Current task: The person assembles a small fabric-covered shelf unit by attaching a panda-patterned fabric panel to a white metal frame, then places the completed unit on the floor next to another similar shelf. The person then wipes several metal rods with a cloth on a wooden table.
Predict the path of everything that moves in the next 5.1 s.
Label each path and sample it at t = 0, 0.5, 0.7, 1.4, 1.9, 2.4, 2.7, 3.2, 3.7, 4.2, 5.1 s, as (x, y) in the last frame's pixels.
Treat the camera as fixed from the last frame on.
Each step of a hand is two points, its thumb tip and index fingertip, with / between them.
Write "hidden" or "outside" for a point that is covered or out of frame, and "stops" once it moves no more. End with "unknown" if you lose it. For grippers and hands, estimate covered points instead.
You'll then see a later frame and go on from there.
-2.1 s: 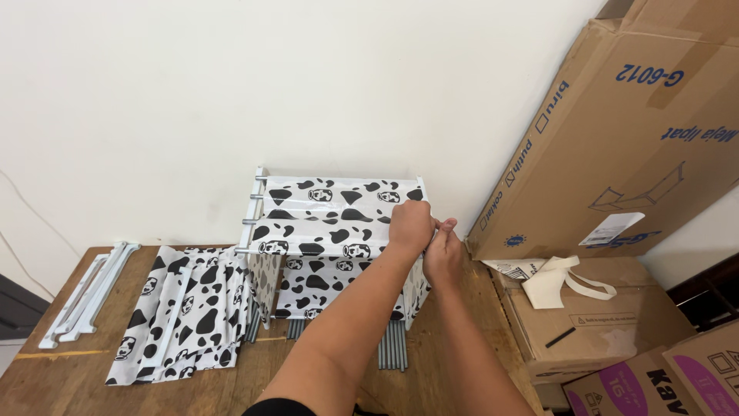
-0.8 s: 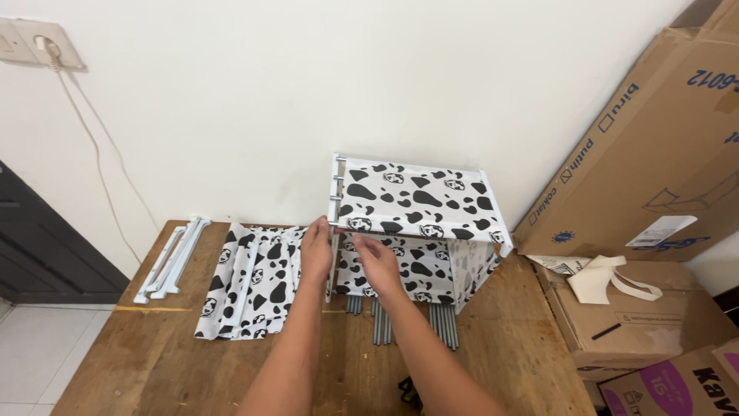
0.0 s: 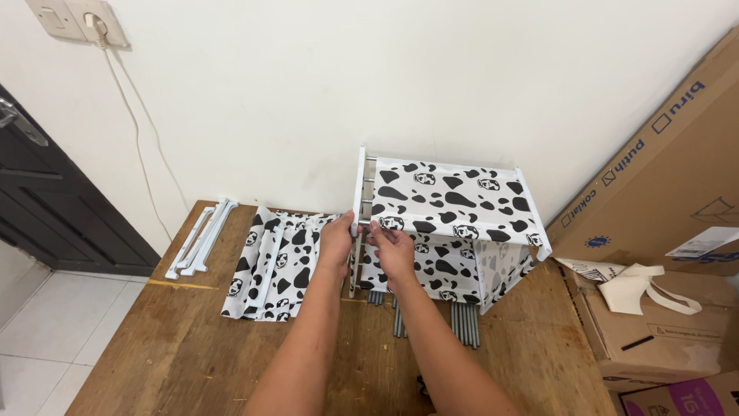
left hand: (351, 214)/(362, 217) (353, 213)/(352, 207) (365, 206)/(343, 198) (361, 211)/(350, 195) (359, 212)/(347, 196) (360, 211)/(352, 196) (360, 213)/(353, 196) (360, 213)/(352, 196) (359, 213)/(352, 197) (359, 212)/(351, 196) (365, 211)/(356, 197)
right hand: (373, 224)/(371, 228) (372, 225)/(368, 235) (378, 225)/(384, 246) (367, 211)/(366, 206) (370, 203)/(363, 201) (373, 200)/(372, 183) (372, 200)/(374, 184) stops

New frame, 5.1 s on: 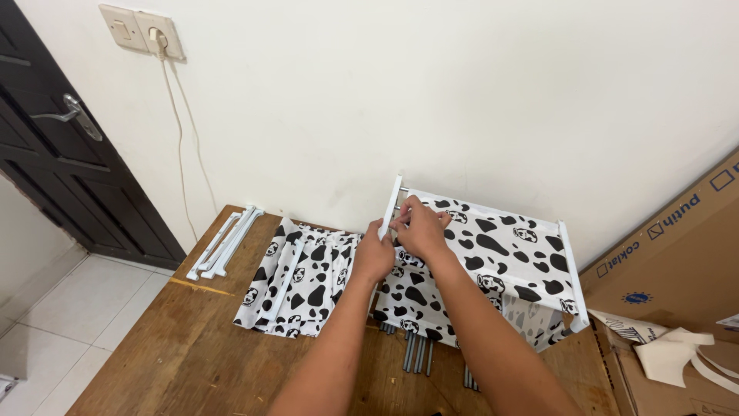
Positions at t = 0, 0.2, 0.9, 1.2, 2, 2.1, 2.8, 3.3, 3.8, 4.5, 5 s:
left hand: (387, 237)/(380, 221) (390, 221)/(371, 216) (388, 218)/(382, 203) (388, 220)/(381, 202) (389, 221)/(381, 204) (388, 220)/(380, 204) (387, 221)/(378, 203) (386, 225)/(378, 205) (387, 221)/(380, 205) (388, 203)/(379, 186) (387, 203)/(379, 186)
right hand: (394, 225)/(402, 216) (400, 222)/(398, 213) (392, 215)/(395, 207) (392, 211)/(392, 207) (401, 208)/(399, 190) (402, 208)/(400, 190) (401, 206)/(399, 197) (399, 204)/(401, 199) (397, 207)/(400, 199) (400, 188)/(399, 185) (400, 187)/(399, 185)

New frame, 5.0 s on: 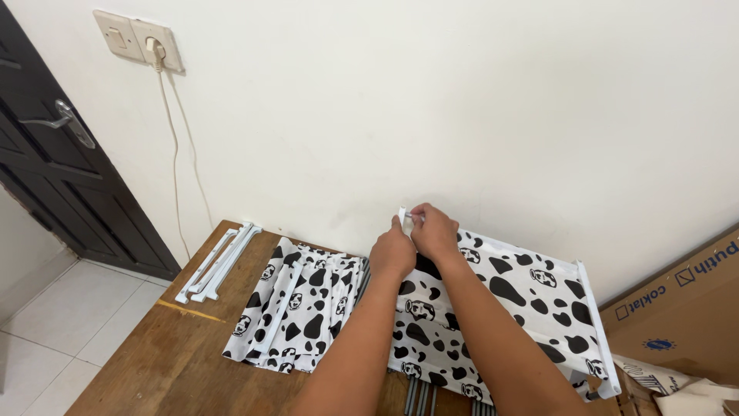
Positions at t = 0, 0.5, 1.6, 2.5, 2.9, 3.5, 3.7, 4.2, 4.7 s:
right hand: (415, 219)/(414, 216) (415, 221)/(413, 219) (588, 305)/(594, 288) (613, 285)/(578, 277) (627, 281)/(575, 273) (615, 281)/(578, 274) (613, 280)/(578, 274) (622, 281)/(578, 271) (609, 276)/(579, 271)

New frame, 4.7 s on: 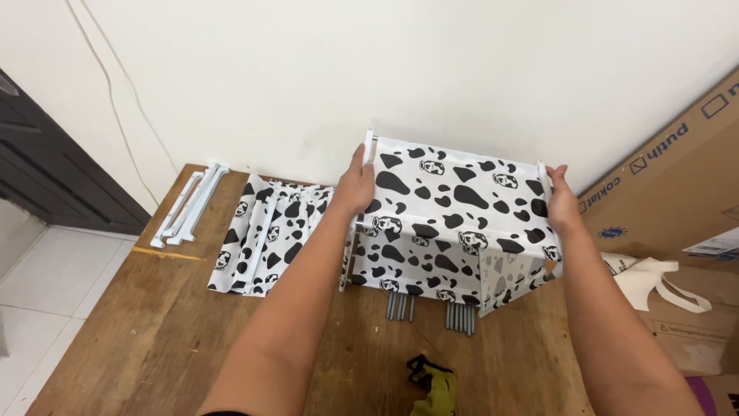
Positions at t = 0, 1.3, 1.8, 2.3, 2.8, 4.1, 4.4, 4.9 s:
small black-and-white panda-patterned shelf unit: (451, 216) (503, 218) (335, 263) outside outside outside outside outside
left hand: (370, 161)/(360, 142) (357, 225)/(379, 234) (141, 307)/(182, 324) outside unknown
right hand: (564, 166)/(538, 168) (662, 251)/(626, 238) (518, 244)/(480, 227) (109, 321)/(87, 307) outside outside outside outside

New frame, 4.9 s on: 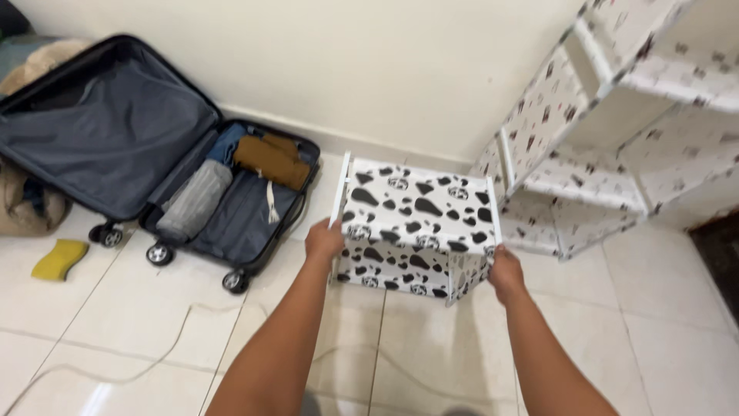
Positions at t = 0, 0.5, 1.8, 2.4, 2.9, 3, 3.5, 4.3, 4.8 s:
small black-and-white panda-patterned shelf unit: (416, 225) (416, 217) (406, 217) (412, 184) (423, 149) (425, 144) (435, 148) (421, 133) (421, 133)
tall white bear-patterned shelf unit: (618, 121) (618, 121) (618, 121) (618, 121) (618, 121) (618, 121) (618, 121) (618, 121) (663, 117)
left hand: (338, 222)/(337, 220) (339, 213)/(334, 210) (334, 218)/(323, 215) (340, 186)/(334, 181) (358, 143)/(354, 141) (360, 137)/(356, 136) (370, 139)/(366, 138) (497, 162)/(485, 145) (547, 180)/(536, 165)
right hand: (501, 247)/(491, 252) (494, 242)/(489, 249) (486, 241)/(481, 246) (491, 214)/(485, 220) (498, 174)/(493, 183) (498, 170)/(493, 179) (509, 175)/(503, 185) (571, 202)/(589, 223) (576, 197)/(595, 206)

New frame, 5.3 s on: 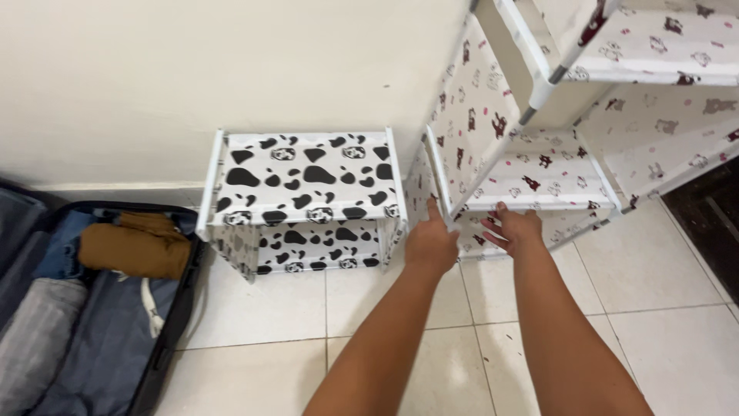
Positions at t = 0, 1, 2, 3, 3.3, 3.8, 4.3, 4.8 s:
small black-and-white panda-patterned shelf unit: (304, 199) (325, 205) (368, 262) stops
left hand: (455, 235)/(427, 202) (250, 225)/(225, 213) (265, 351)/(250, 323) outside outside unknown
right hand: (500, 206)/(531, 210) (424, 213)/(426, 206) (521, 319)/(519, 312) outside outside unknown

